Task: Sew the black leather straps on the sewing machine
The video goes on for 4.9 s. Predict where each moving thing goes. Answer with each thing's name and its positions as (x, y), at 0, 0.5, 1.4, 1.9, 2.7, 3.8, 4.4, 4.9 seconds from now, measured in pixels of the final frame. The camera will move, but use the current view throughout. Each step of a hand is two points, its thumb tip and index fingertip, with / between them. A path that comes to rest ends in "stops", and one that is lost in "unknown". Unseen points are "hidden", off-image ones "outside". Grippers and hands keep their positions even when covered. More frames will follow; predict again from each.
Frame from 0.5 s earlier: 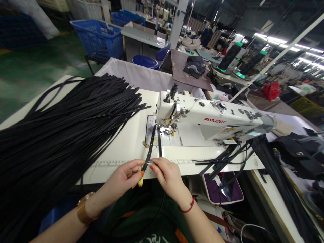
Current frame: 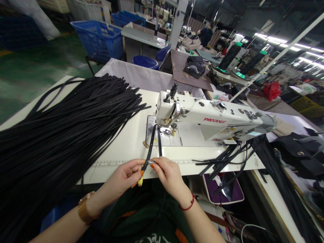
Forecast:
small metal thread snips: (152, 162) (159, 163) (159, 164) (158, 167) (151, 168) (162, 170) (151, 170) (156, 171)
left hand: (146, 171)/(151, 163) (145, 173)/(151, 164) (147, 172)/(152, 164) (147, 172)/(150, 168) (146, 174)/(147, 174) (147, 174)/(147, 173) (147, 174)/(146, 175) (146, 174)/(147, 172)
right hand: (153, 164)/(148, 163) (152, 163)/(152, 164) (157, 168)/(156, 164) (155, 170)/(155, 166) (151, 171)/(151, 171) (159, 174)/(158, 173) (152, 173)/(150, 171) (153, 173)/(151, 165)

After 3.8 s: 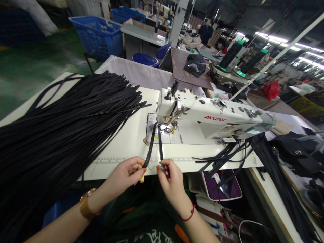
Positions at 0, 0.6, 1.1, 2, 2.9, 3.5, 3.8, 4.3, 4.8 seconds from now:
small metal thread snips: (163, 167) (152, 167) (157, 168) (159, 170) (161, 167) (154, 165) (166, 162) (150, 171) (163, 167)
right hand: (160, 170)/(159, 169) (153, 169)/(151, 168) (154, 170)/(152, 162) (157, 170)/(152, 164) (159, 171)/(159, 165) (154, 168)/(153, 166) (163, 163)/(163, 161) (154, 171)/(149, 166) (162, 169)/(161, 173)

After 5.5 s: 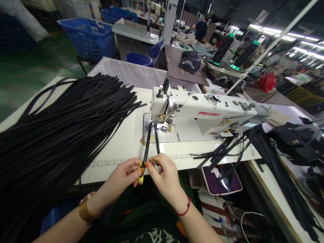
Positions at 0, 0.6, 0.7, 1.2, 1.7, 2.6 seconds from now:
small metal thread snips: (155, 163) (146, 167) (151, 165) (158, 166) (152, 163) (165, 160)
left hand: (145, 168)/(145, 169) (142, 172)/(146, 171) (144, 171)/(148, 168) (145, 170)/(149, 164) (144, 169)/(148, 165) (141, 168)/(144, 162)
right hand: (151, 164)/(149, 164) (149, 167)/(150, 169) (153, 168)/(152, 169) (155, 170)/(156, 164) (152, 165)/(151, 164) (161, 160)/(160, 159)

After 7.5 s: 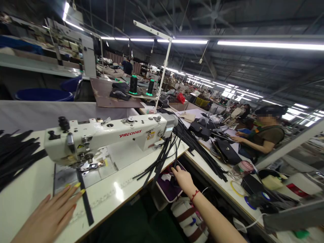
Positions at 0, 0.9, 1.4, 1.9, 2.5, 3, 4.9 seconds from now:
black leather strap: (176, 161) hidden hidden (92, 239) (84, 199) (81, 201) (82, 187)
small metal thread snips: hidden hidden hidden outside (85, 182) (83, 182) (99, 196)
left hand: (71, 208)/(82, 195) (72, 198)/(83, 185) (73, 188)/(81, 177) (73, 188)/(82, 175) (65, 187)/(75, 175) (66, 189)/(79, 177) unknown

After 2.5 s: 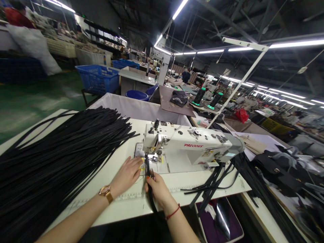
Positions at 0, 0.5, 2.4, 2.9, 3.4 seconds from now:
black leather strap: (150, 189) (148, 189) (148, 175) (149, 168) (147, 164)
small metal thread snips: (152, 174) (151, 173) (156, 191) (148, 187) (143, 183)
right hand: (147, 177)/(145, 179) (145, 175)/(144, 175) (156, 199)/(153, 190) (149, 183)/(142, 182) (142, 170)/(139, 173)

